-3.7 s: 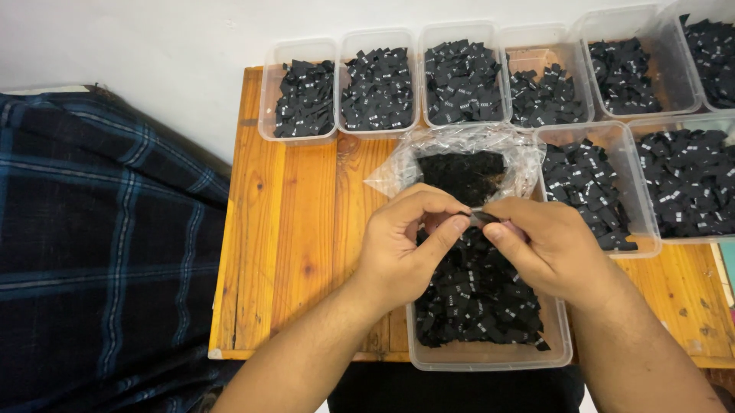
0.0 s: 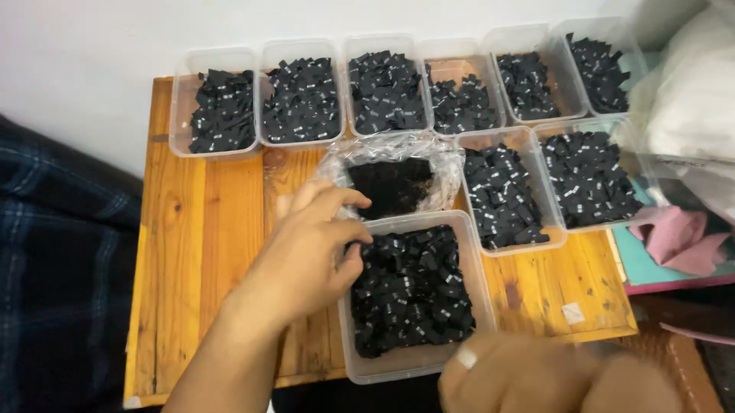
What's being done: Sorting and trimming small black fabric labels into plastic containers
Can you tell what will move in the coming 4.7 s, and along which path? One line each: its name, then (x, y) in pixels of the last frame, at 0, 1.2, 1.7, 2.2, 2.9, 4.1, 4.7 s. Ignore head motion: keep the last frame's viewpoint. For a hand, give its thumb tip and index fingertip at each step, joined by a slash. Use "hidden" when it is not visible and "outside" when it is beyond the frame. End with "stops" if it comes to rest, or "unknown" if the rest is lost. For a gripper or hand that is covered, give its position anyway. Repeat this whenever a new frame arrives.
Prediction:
pink thread snips: hidden (468, 216) (477, 167) (462, 184) (473, 193) (456, 207) (444, 211)
small black fabric label: hidden (419, 220) (413, 185) (410, 192) (409, 187) (404, 203) (396, 198)
left hand: (356, 250)/(368, 245) (412, 228)/(412, 218) (402, 199)/(392, 177) (396, 198)/(398, 176) (398, 194)/(391, 162) (392, 199)/(389, 202) (389, 197)/(382, 193)
right hand: outside (430, 227)/(425, 217) (429, 173)/(433, 186) (429, 196)/(426, 187) (431, 196)/(431, 195) (418, 209)/(418, 211) (416, 219)/(413, 199)

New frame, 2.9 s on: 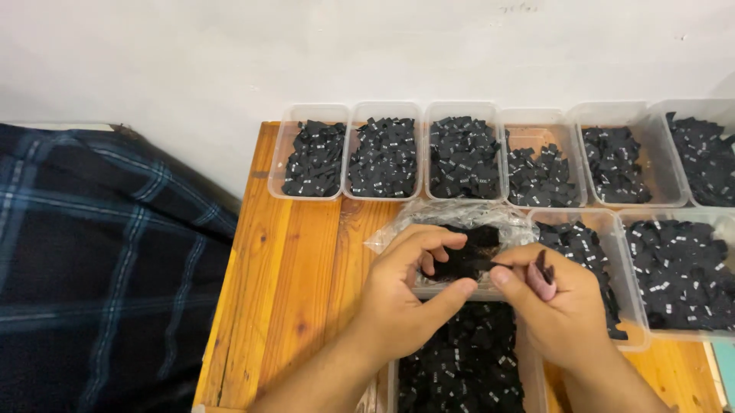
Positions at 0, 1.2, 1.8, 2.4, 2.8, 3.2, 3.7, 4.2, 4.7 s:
pink thread snips: (542, 279) (522, 290) (509, 292) (493, 294) (491, 301) (490, 304) (496, 293) (495, 281) (494, 283)
small black fabric label: (477, 265) (471, 281) (463, 274) (460, 286) (460, 290) (462, 290) (459, 284) (458, 271) (458, 272)
left hand: (468, 278)/(464, 246) (461, 281)/(458, 284) (457, 276)/(452, 273) (456, 284)/(454, 287) (457, 289)/(454, 293) (458, 288)/(457, 292) (455, 282)/(454, 282) (452, 270)/(456, 261) (449, 270)/(452, 266)
right hand: (497, 272)/(496, 271) (482, 284)/(482, 286) (479, 295)/(478, 273) (480, 304)/(467, 283) (478, 312)/(465, 290) (475, 315)/(466, 294) (484, 298)/(475, 288) (482, 285)/(476, 279) (481, 286)/(474, 279)

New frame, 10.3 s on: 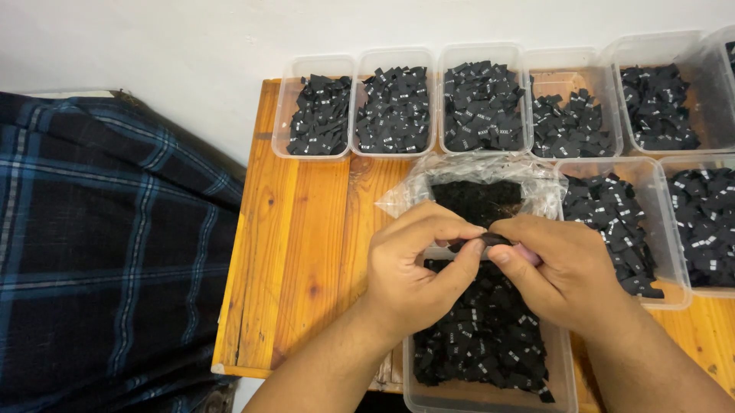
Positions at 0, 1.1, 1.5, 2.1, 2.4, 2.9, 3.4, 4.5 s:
pink thread snips: (513, 247) (529, 232) (542, 228) (547, 236) (554, 235) outside outside (467, 285)
small black fabric label: (465, 243) (478, 219) (477, 226) (500, 214) (511, 217) hidden hidden hidden
left hand: (480, 238)/(481, 236) (471, 228)/(475, 204) (472, 229)/(477, 218) (462, 243)/(494, 210) (479, 247)/(511, 216) (471, 238)/(473, 198) (459, 230)/(467, 200) (396, 200)/(397, 181)
right hand: (495, 249)/(489, 240) (513, 240)/(512, 200) (525, 227)/(520, 194) (508, 237)/(511, 214) (514, 228)/(517, 229) outside outside (470, 285)/(489, 286)

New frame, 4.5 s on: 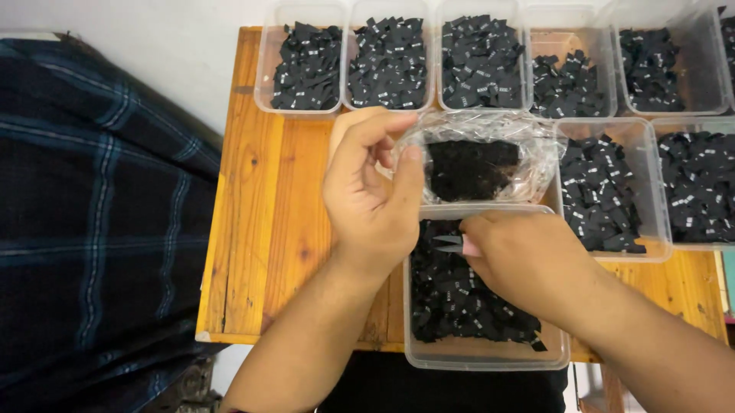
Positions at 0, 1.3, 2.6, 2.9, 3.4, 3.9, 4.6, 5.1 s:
pink thread snips: (464, 244) (581, 200) (540, 200) (525, 205) (525, 214) (528, 220) (528, 212) (531, 209)
left hand: (410, 145)/(413, 122) (502, 204)/(496, 196) (488, 189)/(489, 183) (490, 191)/(493, 186) (491, 195)/(495, 195) (494, 199)/(496, 202) (491, 195)/(493, 198) (499, 197)/(503, 201)
right hand: (468, 244)/(486, 245) (523, 205)/(514, 186) (538, 210)/(505, 181) (517, 219)/(505, 192) (517, 225)/(505, 197) (514, 231)/(501, 208) (521, 220)/(511, 207) (521, 214)/(511, 201)

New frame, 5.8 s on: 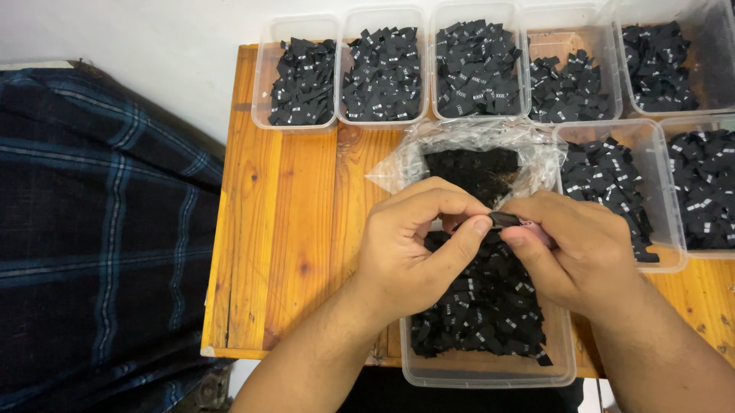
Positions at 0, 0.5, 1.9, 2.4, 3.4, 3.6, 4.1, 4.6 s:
pink thread snips: (523, 224) (551, 222) (553, 227) (559, 225) (562, 223) (562, 223) (533, 230) (523, 230)
small black fabric label: (491, 218) (494, 210) (502, 219) (504, 221) (508, 220) (506, 222) (493, 217) (493, 217)
left hand: (482, 219)/(487, 224) (486, 215)/(499, 196) (496, 222)/(494, 218) (497, 227)/(497, 216) (501, 225)/(507, 218) (496, 223)/(501, 222) (487, 218)/(489, 220) (486, 217)/(488, 220)
right hand: (509, 229)/(503, 218) (514, 220)/(512, 207) (509, 225)/(510, 222) (514, 223)/(514, 221) (518, 219)/(518, 224) (518, 220)/(519, 223) (502, 242)/(504, 218) (512, 239)/(494, 219)

